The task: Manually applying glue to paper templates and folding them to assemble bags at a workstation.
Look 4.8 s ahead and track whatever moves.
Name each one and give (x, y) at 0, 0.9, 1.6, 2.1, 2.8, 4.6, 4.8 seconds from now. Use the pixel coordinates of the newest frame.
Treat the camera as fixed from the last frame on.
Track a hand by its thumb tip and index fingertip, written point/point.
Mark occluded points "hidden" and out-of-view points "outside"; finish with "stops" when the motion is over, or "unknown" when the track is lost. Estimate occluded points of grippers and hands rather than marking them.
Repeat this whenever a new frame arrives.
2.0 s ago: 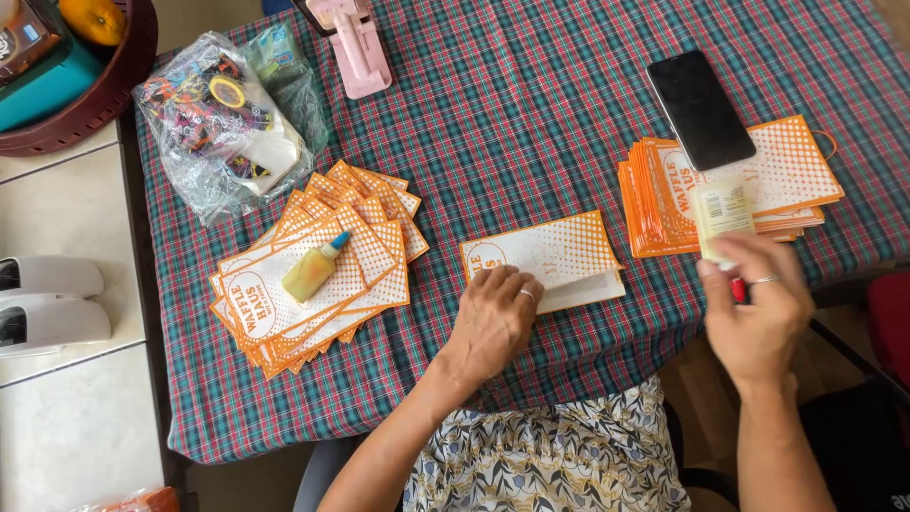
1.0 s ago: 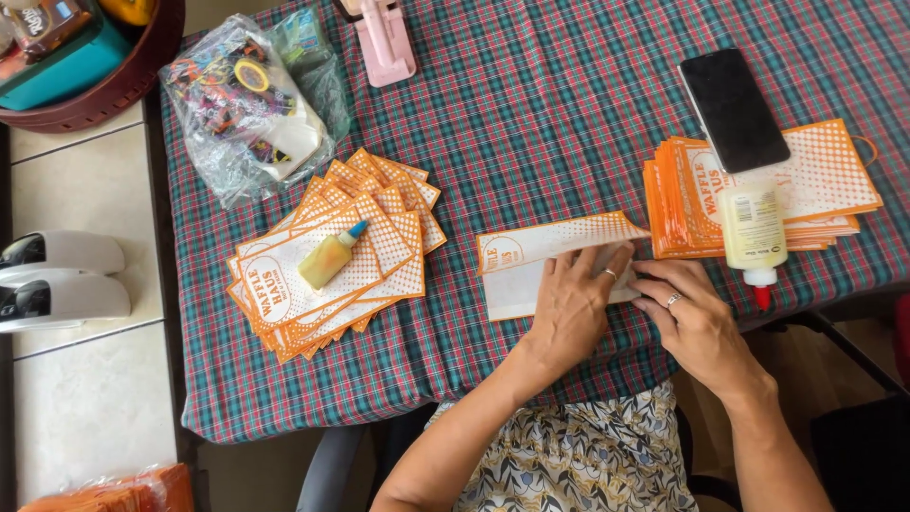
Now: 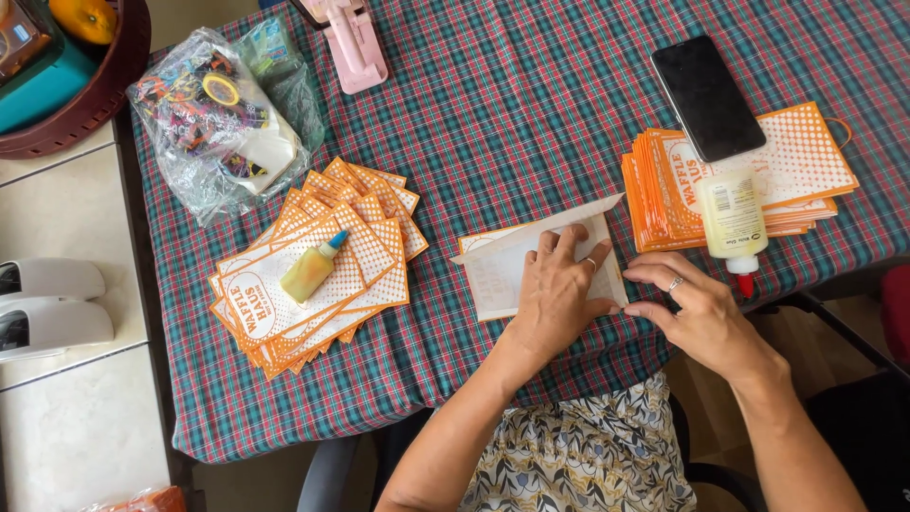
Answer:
large glue bottle with red tip: (734, 222) (738, 220) (665, 239) (661, 235) (692, 280) hidden (783, 197)
orange and white paper bag: (542, 263) (536, 263) (528, 270) (525, 272) (522, 268) (535, 271) (535, 282)
left hand: (616, 309)/(607, 239) (584, 299)/(557, 231) (582, 326)/(546, 235) (582, 339)/(547, 234) (574, 311)/(546, 237) (566, 288)/(564, 275) (578, 325)/(581, 312)
right hand: (627, 310)/(623, 276) (728, 239)/(749, 213) (646, 254)/(666, 228) (645, 248)/(662, 230) (681, 295)/(701, 274) unknown

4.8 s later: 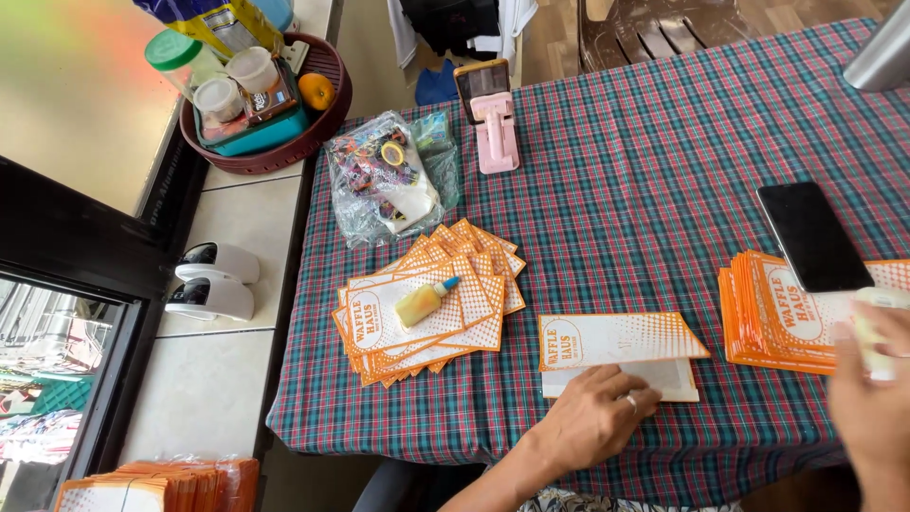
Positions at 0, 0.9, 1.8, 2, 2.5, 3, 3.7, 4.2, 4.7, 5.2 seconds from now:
orange and white paper bag: (619, 356) (616, 348) (614, 349) (614, 349) (614, 347) (614, 350) (613, 352) (614, 351) (621, 344) (634, 418)
left hand: (656, 406)/(659, 395) (546, 393)/(547, 378) (553, 395)/(561, 380) (554, 396)/(561, 385) (555, 396)/(562, 385) (549, 419)/(551, 384) (640, 341)/(641, 307) (576, 342)/(539, 306) (627, 388)/(552, 304) (614, 464)/(665, 400)
right hand: (840, 328)/(858, 306) (687, 397)/(678, 385) (678, 396)/(674, 384) (680, 395)/(675, 385) (676, 393)/(675, 382) (687, 392)/(675, 313) (677, 389)/(674, 315) (681, 391)/(683, 317) (641, 396)/(676, 308) (701, 361)/(716, 306)

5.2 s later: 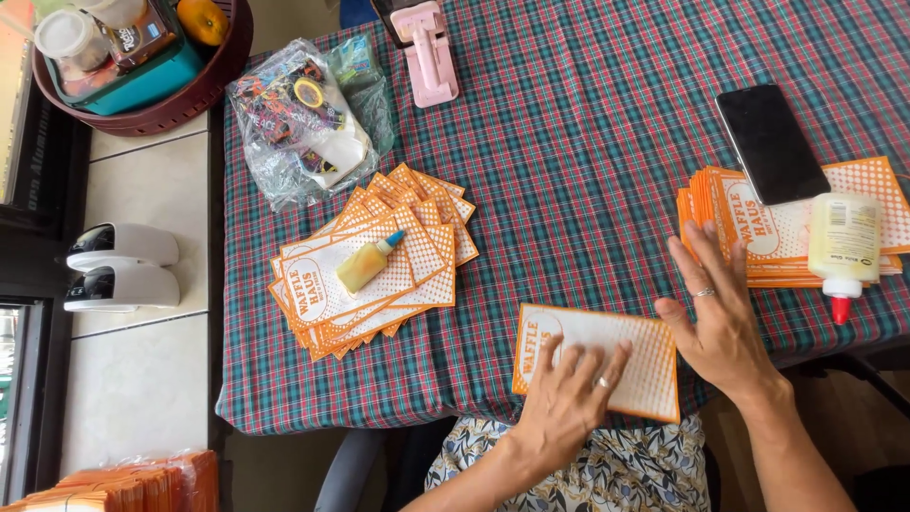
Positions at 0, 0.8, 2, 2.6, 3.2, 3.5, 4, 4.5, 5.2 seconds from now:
large glue bottle with red tip: (845, 246) (845, 246) (845, 246) (845, 246) (654, 296) (787, 246) (850, 231) stops
small glue bottle with blue tip: (367, 262) hidden (324, 221) (384, 266) (371, 279) stops
orange and white paper bag: (596, 361) (388, 277) stops
orange and white paper bag: (812, 210) (812, 210) (781, 219) (664, 233) (612, 257) (597, 283) (593, 285) stops
left hand: (578, 408)/(624, 343) (440, 317)/(403, 285) (379, 237)/(330, 204) (419, 262)/(386, 223) (613, 323)/(607, 270) (592, 333)/(589, 295) (586, 314)/(572, 324) (580, 291)/(568, 283) (562, 314)/(583, 289)
right hand: (658, 302)/(673, 242) (637, 310)/(641, 276) (730, 245)/(715, 227) (608, 278)/(589, 277) (648, 327)/(683, 283) (772, 256)/(828, 243) (822, 254)/(852, 239) (664, 314)/(641, 297) (651, 317)/(636, 284)

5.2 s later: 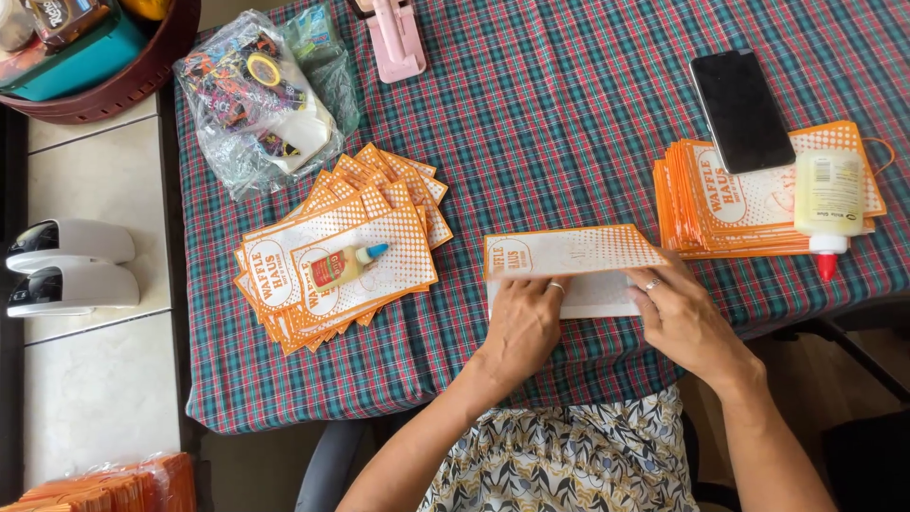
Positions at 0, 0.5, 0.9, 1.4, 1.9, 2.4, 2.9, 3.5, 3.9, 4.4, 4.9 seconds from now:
large glue bottle with red tip: (829, 203) (827, 203) (850, 207) (740, 243) (699, 248) (676, 232) (704, 287) (634, 317) (548, 327) (849, 221) (824, 231)
orange and white paper bag: (570, 270) (567, 273) (553, 276) (543, 269) (542, 254) (541, 252) (540, 249) (537, 245) (539, 247) (538, 247) (553, 284)
left hand: (542, 295)/(563, 269) (541, 303)/(585, 263) (592, 293)/(579, 244) (585, 291)/(566, 242) (594, 303)/(570, 243) (597, 306)/(571, 239) (600, 307)/(571, 242) (570, 269)/(585, 263) (554, 243)/(574, 257) (584, 218)/(529, 163) (547, 337)/(566, 317)
right hand: (632, 294)/(616, 261) (825, 211)/(893, 193) (842, 205)/(850, 189) (728, 256)/(752, 226) (681, 259)/(719, 235) (657, 238)/(690, 226) (688, 298)/(713, 266) (627, 327)/(648, 316) (542, 339)/(554, 317) (857, 205)/(883, 192) (784, 247)/(794, 246)

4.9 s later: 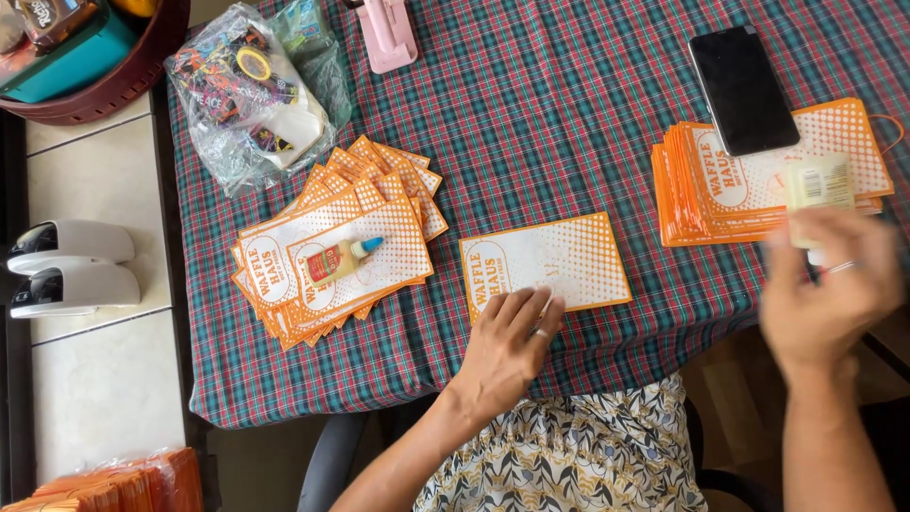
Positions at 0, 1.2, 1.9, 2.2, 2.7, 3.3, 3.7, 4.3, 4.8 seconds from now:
large glue bottle with red tip: (822, 203) (792, 211) stops
small glue bottle with blue tip: (340, 259) (340, 259) (340, 259) (340, 259) (340, 259) (340, 259) (343, 256) (347, 252) (320, 217)
orange and white paper bag: (546, 267) (544, 265) (542, 268) (545, 266) (542, 269) (426, 280) (320, 232) (327, 191) (327, 191)
orange and white paper bag: (782, 161) (782, 161) (782, 161) (782, 161) (782, 161) (745, 164) (748, 162) (742, 175) (662, 171)
left hand: (541, 321)/(559, 300) (513, 324)/(523, 307) (577, 256)/(574, 218) (489, 260)/(476, 238) (493, 295)/(494, 252) (407, 302)/(416, 276) (342, 257)/(317, 247) (356, 266)/(334, 242) (337, 220)/(318, 204)
right hand: (782, 223)/(792, 222) (616, 296)/(608, 281) (623, 299)/(595, 221) (624, 301)/(596, 220) (666, 229)/(688, 186) (698, 199)/(681, 176) (683, 197)/(679, 179) (724, 153)/(751, 147) (633, 199)/(636, 197)

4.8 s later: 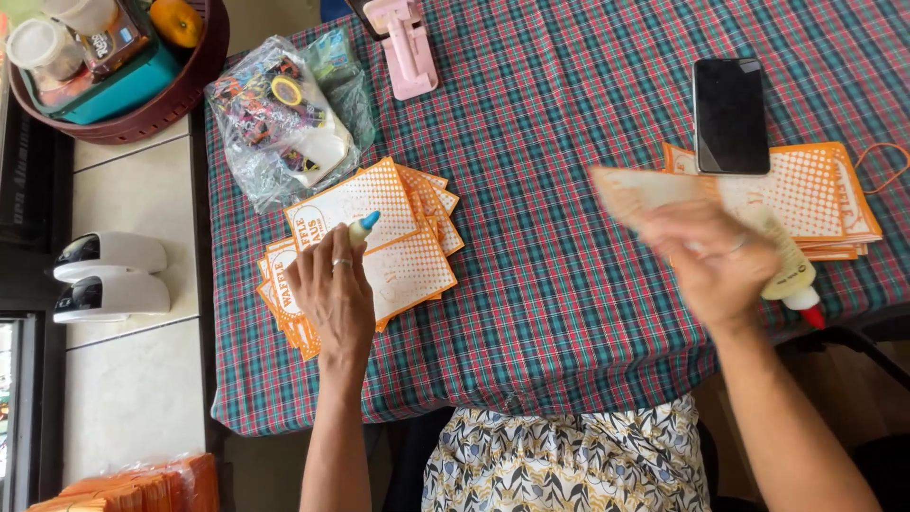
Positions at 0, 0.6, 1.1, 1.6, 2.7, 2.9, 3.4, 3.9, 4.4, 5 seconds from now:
large glue bottle with red tip: (779, 262) (779, 262) (779, 262) (779, 262) (779, 262) (779, 262) (778, 262) (735, 246) (694, 216) (725, 291)
small glue bottle with blue tip: (346, 238) (368, 246) stops
orange and white paper bag: (674, 201) (556, 276) (556, 276) (558, 275) (556, 270) (554, 264) (552, 244) (550, 241) (549, 240) (551, 271)
left hand: (361, 241)/(344, 225) (572, 328)/(556, 299) (558, 312)/(554, 305) (594, 323)/(605, 299) (619, 312)/(621, 258) (615, 322)/(619, 257) (615, 292)/(600, 242) (611, 314)/(589, 222) (607, 337)/(588, 224) (610, 335)/(587, 228)
right hand: (646, 226)/(648, 224) (675, 262)/(670, 252) (675, 281)/(655, 278) (649, 289)/(606, 283) (639, 300)/(630, 298) (634, 299)/(628, 290) (761, 284)/(804, 242) (693, 261)/(724, 240) (663, 229)/(696, 210) (702, 307)/(723, 283)

